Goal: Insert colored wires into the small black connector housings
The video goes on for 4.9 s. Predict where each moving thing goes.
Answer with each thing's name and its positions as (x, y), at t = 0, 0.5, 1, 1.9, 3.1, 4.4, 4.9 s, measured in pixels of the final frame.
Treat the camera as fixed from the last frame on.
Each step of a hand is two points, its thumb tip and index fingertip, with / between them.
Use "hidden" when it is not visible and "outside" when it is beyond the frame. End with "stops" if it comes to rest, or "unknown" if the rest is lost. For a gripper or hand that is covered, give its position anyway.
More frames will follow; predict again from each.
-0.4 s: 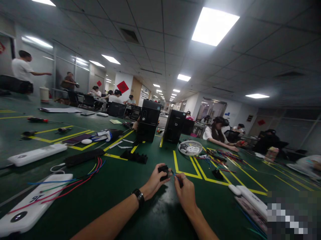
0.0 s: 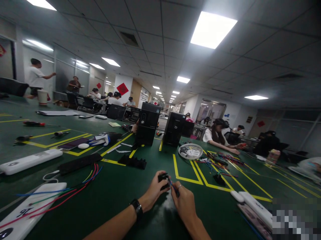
small black connector housing: (164, 180) (160, 176) (161, 175) (159, 182) (156, 180) (151, 165) (150, 165)
blue wire: (170, 183) (167, 186) (168, 187) (164, 188) (175, 184) (153, 165) (153, 163)
left hand: (167, 180)/(165, 173) (166, 178)/(164, 173) (168, 178)/(164, 170) (158, 167)/(162, 170) (154, 166)/(155, 167) (186, 216)/(191, 202) (188, 221)/(194, 206)
right hand: (173, 187)/(172, 187) (168, 189)/(167, 189) (168, 189)/(166, 189) (166, 187)/(163, 195) (172, 186)/(170, 190) (151, 167)/(153, 168) (150, 167)/(153, 167)

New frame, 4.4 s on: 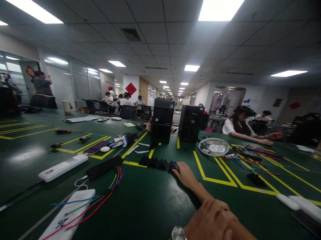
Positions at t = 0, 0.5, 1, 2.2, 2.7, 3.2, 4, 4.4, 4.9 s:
blue wire: (176, 167) (175, 165) (176, 165) (126, 182) (122, 184) stops
small black connector housing: (256, 179) (256, 179) (256, 179) (256, 179) (256, 179) (234, 185) (196, 197) (194, 191) (186, 182)
green wire: hidden hidden hidden hidden hidden hidden outside (267, 208) (200, 187)
left hand: (231, 235)/(235, 218) outside/(241, 223) outside/(245, 229) unknown
right hand: (173, 169)/(175, 169) (173, 169)/(175, 168) (172, 168)/(175, 168) (132, 164)/(130, 173) (225, 188)/(222, 178) unknown

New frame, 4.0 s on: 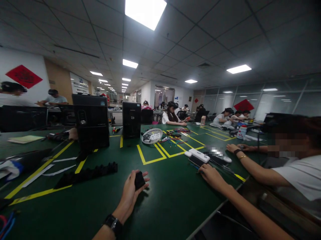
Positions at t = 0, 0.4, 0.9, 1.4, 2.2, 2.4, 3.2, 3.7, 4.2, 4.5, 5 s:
small black connector housing: (139, 181) (135, 178) (126, 174) (130, 175) (131, 176) (132, 176) (131, 177) (124, 175) (124, 177) (127, 175) (126, 175)
green wire: (199, 170) (172, 161) (136, 171) (137, 172) hidden hidden (137, 175) (130, 176) (128, 176) (130, 177) (133, 172)
left hand: (136, 171)/(139, 171) (131, 169)/(135, 170) (122, 167)/(126, 166) (125, 168)/(130, 165) (128, 169)/(131, 167) (129, 169)/(131, 166) (128, 170)/(131, 166) (118, 165)/(125, 165) (121, 168)/(127, 164) (123, 168)/(127, 163) (121, 167)/(125, 161)
right hand: (203, 173)/(199, 172) (174, 163)/(170, 163) (137, 170)/(136, 173) (138, 172)/(134, 173) (138, 175)/(131, 168) (138, 174)/(131, 167) (138, 176)/(131, 169) (133, 179)/(131, 181) (132, 182)/(131, 183) (131, 183)/(129, 185) (137, 173)/(135, 178)

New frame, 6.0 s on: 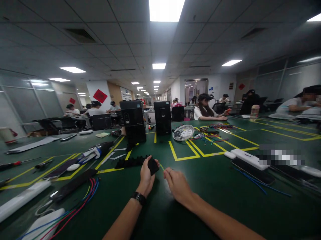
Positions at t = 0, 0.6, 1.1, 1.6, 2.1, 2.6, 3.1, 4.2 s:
small black connector housing: (153, 167) (167, 167) (159, 159) (159, 158) (159, 158) (158, 159) (159, 159) (167, 158)
green wire: (161, 167) (168, 161) (159, 154) (157, 154) (157, 153) (157, 154) (157, 154) (162, 191)
row of black connector housings: (131, 162) (131, 162) (137, 161) (140, 161) (141, 161) (141, 161) (142, 160) (150, 160)
left hand: (150, 159)/(153, 156) (151, 159)/(151, 155) (120, 161)/(122, 155) (121, 160)/(120, 157) (123, 160)/(122, 159) (123, 160)/(123, 159) (123, 160)/(122, 160) (131, 159)/(128, 159)
right hand: (166, 172)/(164, 179) (167, 174)/(166, 164) (161, 161)/(159, 157) (159, 161)/(158, 156) (158, 161)/(157, 157) (158, 161)/(157, 157) (158, 161)/(158, 157) (170, 196)/(167, 192)

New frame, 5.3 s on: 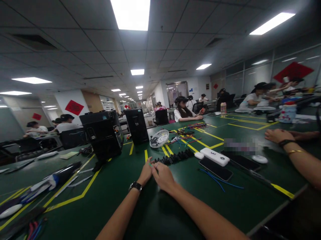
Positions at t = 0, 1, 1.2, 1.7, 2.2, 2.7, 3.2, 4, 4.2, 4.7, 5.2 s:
green wire: (152, 165) (47, 227) (43, 232) outside stops
small black connector housing: hidden (153, 164) (153, 164) (154, 162) (125, 181) (109, 193) (115, 188) (116, 191) (113, 190) (111, 188) (109, 191)
blue wire: hidden (210, 180) (210, 180) (200, 166) (187, 160) (103, 195) (104, 201) (107, 201) (106, 202) (105, 202) (101, 206)
left hand: (154, 163)/(152, 156) outside/(48, 234) (72, 225)/(73, 214) (157, 165)/(155, 159) (131, 184)/(130, 171) (119, 198)/(116, 177) (120, 196)/(120, 177) (120, 190)/(123, 179) (117, 190)/(120, 179) (114, 190)/(116, 178) (112, 191)/(114, 178)
right hand: (152, 167)/(151, 170) (147, 182)/(146, 184) (161, 172)/(161, 174) (202, 170)/(201, 169) (189, 161)/(189, 158) (118, 188)/(119, 188) (118, 191)/(120, 192) (119, 194)/(120, 199) (118, 197)/(117, 197) (116, 200)/(116, 211) (114, 202)/(115, 210)

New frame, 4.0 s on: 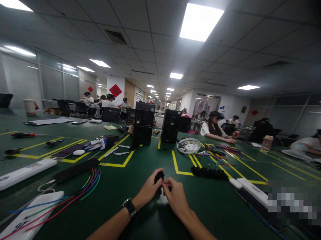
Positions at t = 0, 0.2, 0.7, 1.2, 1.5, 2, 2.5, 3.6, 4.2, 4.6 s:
small black connector housing: (159, 178) (158, 176) (157, 174) (156, 176) (157, 176) (154, 178) (155, 178) (151, 177) (147, 176) (140, 170)
blue wire: (162, 185) (162, 185) (160, 185) (160, 187) (161, 185) (159, 188) (160, 187) (154, 191) (163, 181) (158, 186)
left hand: (162, 179)/(164, 170) (160, 178)/(163, 169) (159, 177)/(160, 167) (158, 177)/(160, 166) (159, 177)/(161, 167) (154, 168)/(155, 164) (153, 171)/(153, 164) (149, 168)/(147, 163) (148, 161)/(148, 163) (140, 178)/(143, 167)
right hand: (163, 183)/(162, 187) (162, 185)/(160, 184) (160, 187)/(158, 196) (160, 187)/(158, 195) (161, 186)/(159, 193) (160, 187)/(158, 195) (160, 187)/(158, 193) (157, 190)/(155, 197) (164, 183)/(162, 191) (161, 190)/(159, 198)

